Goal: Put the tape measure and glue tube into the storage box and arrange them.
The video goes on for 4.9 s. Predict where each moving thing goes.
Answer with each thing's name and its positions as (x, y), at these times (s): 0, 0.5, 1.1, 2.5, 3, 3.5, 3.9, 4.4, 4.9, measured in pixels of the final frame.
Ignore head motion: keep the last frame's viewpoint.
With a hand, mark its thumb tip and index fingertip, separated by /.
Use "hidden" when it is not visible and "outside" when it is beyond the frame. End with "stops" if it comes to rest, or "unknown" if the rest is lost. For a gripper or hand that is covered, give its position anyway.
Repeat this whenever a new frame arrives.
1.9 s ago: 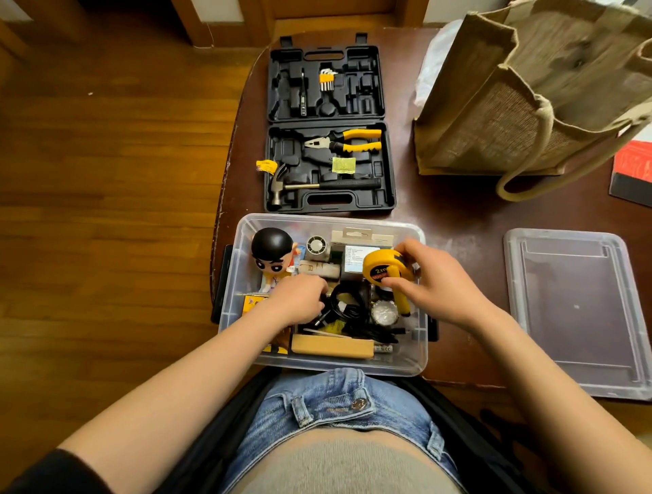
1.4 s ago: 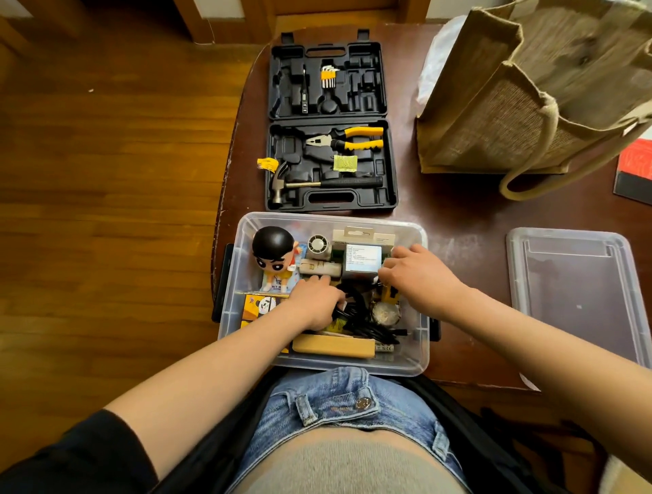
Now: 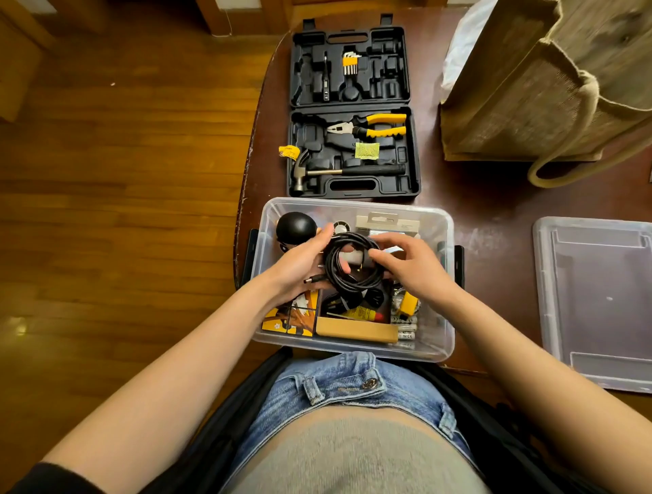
black cable bundle with thin grey tie: (349, 300) (349, 300) (349, 300) (357, 292) (353, 286) (349, 280) (350, 286) (356, 289) hidden
black cable bundle with white band: (374, 298) (374, 298) hidden hidden hidden (381, 294) (356, 306) stops
yellow glue tube with red cap: (362, 314) (362, 314) (362, 314) (362, 314) (362, 314) (362, 314) (362, 314) (372, 310) (368, 302)
left hand: (334, 228)/(356, 248) (342, 258)/(357, 248) (332, 260)/(334, 253) (354, 298)/(356, 286) (340, 275)/(337, 269) (328, 271)/(328, 274) (333, 272)/(337, 272) (339, 298)/(342, 298) (335, 299)/(336, 305)
right hand: (370, 249)/(362, 241) (367, 272)/(366, 267) (359, 269)/(354, 251) (366, 305)/(370, 292) (388, 291)/(382, 293) (392, 286)/(398, 285) (365, 307)/(365, 303) (388, 304)/(388, 305) (381, 303)/(388, 303)

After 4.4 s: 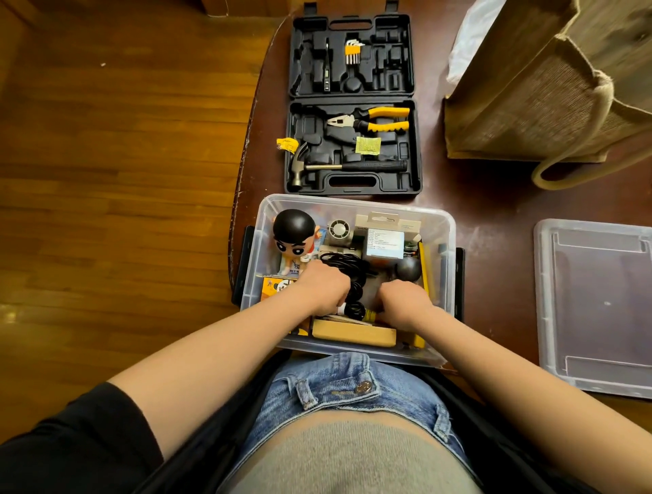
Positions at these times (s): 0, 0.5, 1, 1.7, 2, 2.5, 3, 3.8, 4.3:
black cable bundle with thin grey tie: (354, 290) hidden hidden (339, 297) (342, 295) stops
yellow glue tube with red cap: (371, 316) (367, 309) (359, 280) (338, 255) (347, 258) (344, 255) stops
left hand: (336, 298)/(339, 298) (332, 299)/(333, 305) (363, 296)/(361, 289) (329, 259)/(332, 258) (344, 268)/(343, 250) (340, 266)/(332, 253) (342, 270)/(337, 249) (345, 269)/(333, 260) (351, 270)/(339, 250)
right hand: (386, 305)/(385, 306) (378, 305)/(386, 305) (362, 283)/(367, 279) (354, 299)/(353, 286) (361, 299)/(358, 288) (351, 301)/(353, 286) (336, 287)/(363, 294) (351, 308)/(361, 294) (369, 302)/(371, 302)

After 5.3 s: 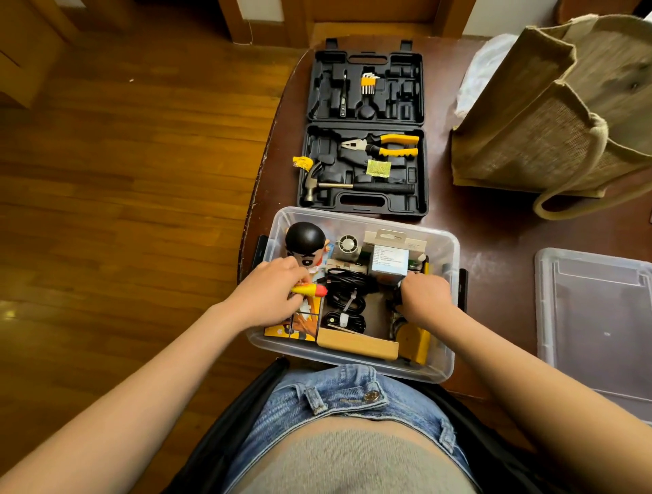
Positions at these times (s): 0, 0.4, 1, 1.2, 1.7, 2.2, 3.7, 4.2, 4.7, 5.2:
yellow tape measure: (413, 343) (413, 343) (413, 343) (413, 343) (416, 354) (403, 331) (389, 275) (397, 298) (388, 289) (384, 288)
yellow glue tube with red cap: (308, 290) (311, 303) hidden hidden hidden hidden hidden hidden hidden hidden
round black case: (401, 293) (403, 302) (386, 298) (382, 288) (374, 287) (366, 286) (354, 302) (367, 285) hidden hidden
left hand: (304, 291)/(312, 283) (331, 307)/(325, 277) (381, 318)/(403, 286) (382, 303)/(394, 289) (377, 279)/(368, 280) (370, 272)/(368, 278) (372, 275)/(383, 294) (354, 273)/(368, 260) (344, 273)/(347, 274) (338, 272)/(338, 267)
right hand: (403, 296)/(408, 290) (404, 313)/(411, 302) (375, 298)/(385, 300) (372, 293)/(390, 303) (404, 321)/(402, 314) (403, 323)/(408, 324) (394, 276)/(391, 267) (402, 299)/(407, 303) (393, 286)/(392, 286) (395, 292)/(389, 285)

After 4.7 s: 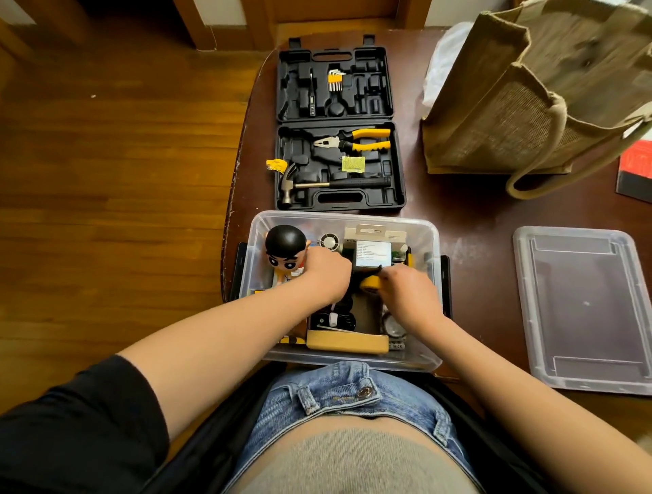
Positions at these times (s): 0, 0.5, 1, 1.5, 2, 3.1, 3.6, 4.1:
left hand: (329, 272)/(331, 273) (322, 272)/(322, 266) (322, 274)/(322, 268) (324, 275)/(332, 262) (315, 271)/(322, 264) (317, 273)/(331, 256) (358, 281)/(352, 285) (344, 269)/(349, 279)
right hand: (378, 280)/(378, 279) (380, 285)/(374, 279) (381, 290)/(373, 280) (377, 289)/(379, 288) (387, 286)/(380, 279) (377, 292)/(367, 279) (398, 310)/(386, 306) (404, 305)/(397, 308)

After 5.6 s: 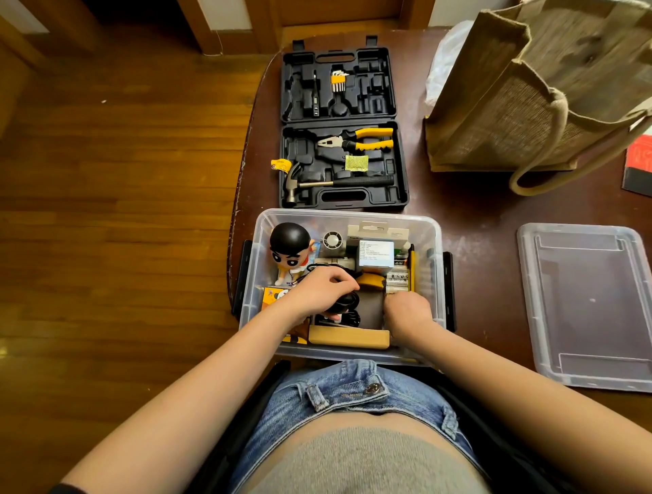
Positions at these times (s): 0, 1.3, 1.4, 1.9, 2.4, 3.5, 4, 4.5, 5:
round black case: (343, 301) (345, 304) (346, 301) (350, 314) hidden (349, 309) (350, 303) (351, 299) (365, 295)
small clear round jar: hidden (376, 275) (376, 281) (372, 307) hidden (387, 284) (389, 280) hidden hidden
left hand: (357, 279)/(363, 287) (370, 265)/(369, 287) (375, 271)/(373, 289) (369, 304)/(367, 297) (369, 302)/(382, 301) (362, 298)/(367, 300) (364, 287)/(367, 286) (352, 289)/(365, 272) (371, 283)/(363, 269)
right hand: (399, 313)/(394, 312) (374, 289)/(374, 279) (369, 294)/(365, 277) (360, 312)/(376, 323) (372, 302)/(371, 313) (385, 299)/(387, 294) (386, 292)/(391, 281) (373, 292)/(369, 296) (353, 306)/(357, 288)

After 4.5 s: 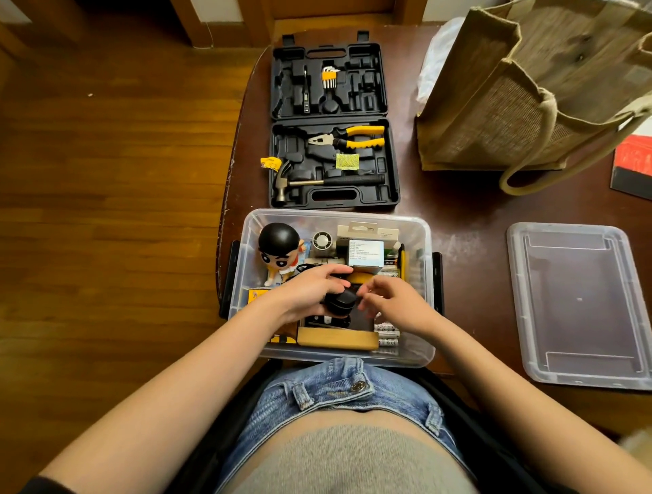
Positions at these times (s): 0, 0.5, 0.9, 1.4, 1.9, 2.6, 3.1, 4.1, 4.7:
yellow glue tube with red cap: (256, 316) (256, 316) (256, 316) (256, 316) (285, 306) (314, 271) (326, 275) (329, 271) (351, 298)
round black case: (340, 300) (354, 297) (401, 294) (388, 306) (374, 307) (364, 310) (362, 308) (362, 307) (358, 318)
left hand: (341, 290)/(354, 273) (360, 285)/(352, 270) (351, 295)/(365, 297) (351, 297)/(363, 291) (294, 319)/(293, 299) (322, 266)/(322, 254) (335, 272)/(334, 261) (324, 272)/(340, 255) (347, 298)/(361, 297)
right hand: (362, 293)/(358, 297) (342, 308)/(346, 290) (385, 299)/(395, 285) (369, 311)/(379, 295) (364, 319)/(362, 297) (348, 316)/(372, 309) (348, 313)/(372, 295) (354, 311)/(374, 312) (357, 304)/(366, 303)

